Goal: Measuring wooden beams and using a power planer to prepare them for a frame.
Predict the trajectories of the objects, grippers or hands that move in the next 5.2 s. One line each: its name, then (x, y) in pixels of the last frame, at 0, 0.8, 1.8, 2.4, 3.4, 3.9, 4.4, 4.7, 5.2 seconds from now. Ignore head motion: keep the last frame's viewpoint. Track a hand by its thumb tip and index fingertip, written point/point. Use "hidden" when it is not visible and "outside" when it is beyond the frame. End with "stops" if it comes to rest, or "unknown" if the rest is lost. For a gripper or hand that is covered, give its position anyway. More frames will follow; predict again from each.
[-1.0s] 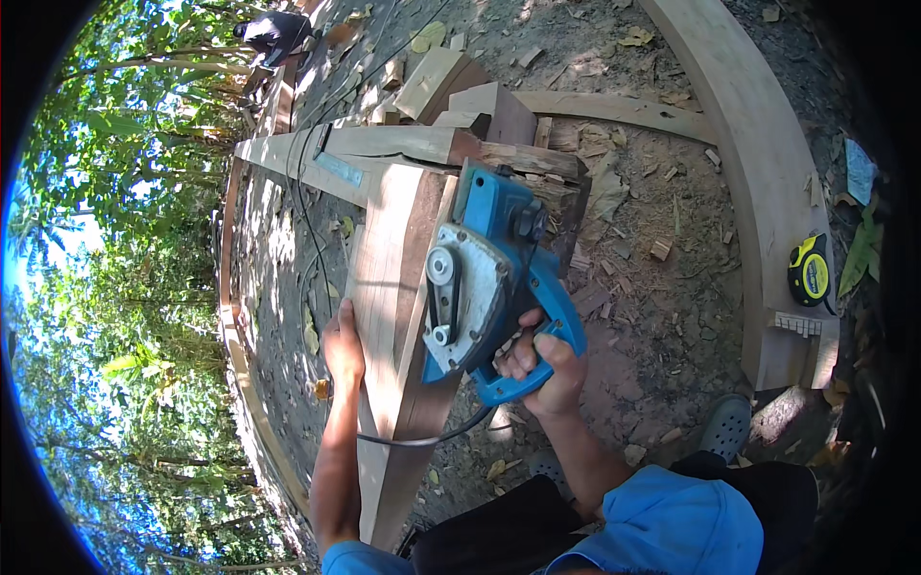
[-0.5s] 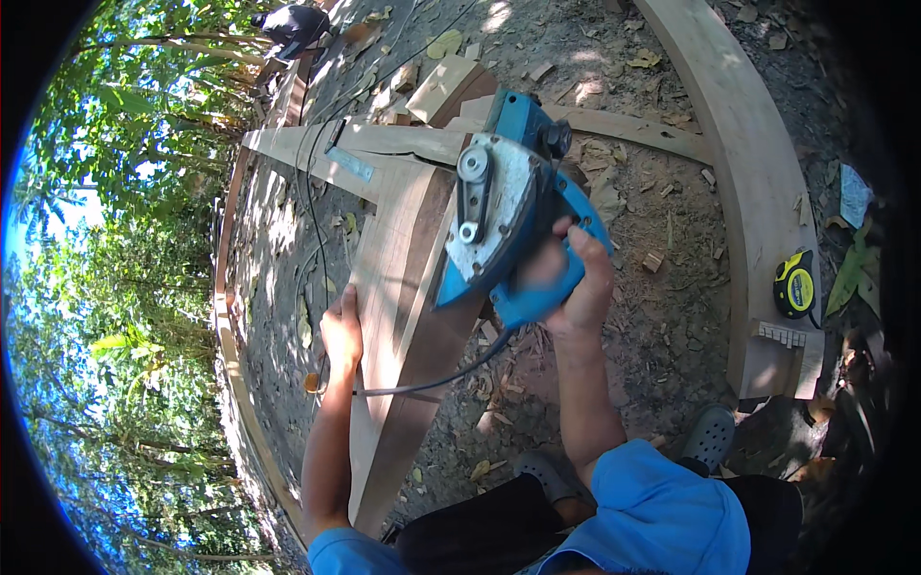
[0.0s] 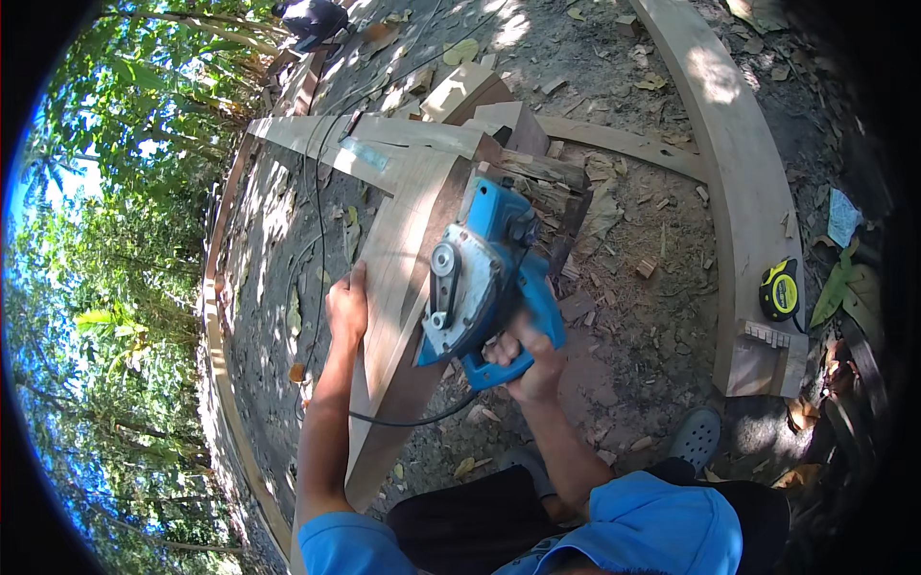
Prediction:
blue electric power planer: (485, 280) (621, 187) (464, 155) (298, 227) (391, 268) (415, 279) (391, 270) (395, 277) (395, 277)
left hand: (360, 265)/(362, 281) (369, 263)/(370, 282) (400, 324)/(411, 321) (280, 444)/(293, 447) (353, 426)/(336, 463) (342, 447)/(331, 476) (345, 452)/(334, 475) (353, 444)/(338, 468) (333, 377)/(337, 399)
right hand: (525, 333)/(520, 322) (690, 232)/(665, 198) (362, 5)/(396, 49) (242, 173)/(261, 183) (360, 245)/(364, 249) (385, 275)/(392, 276) (376, 281)/(382, 264) (324, 332)/(338, 336) (471, 433)/(462, 443)

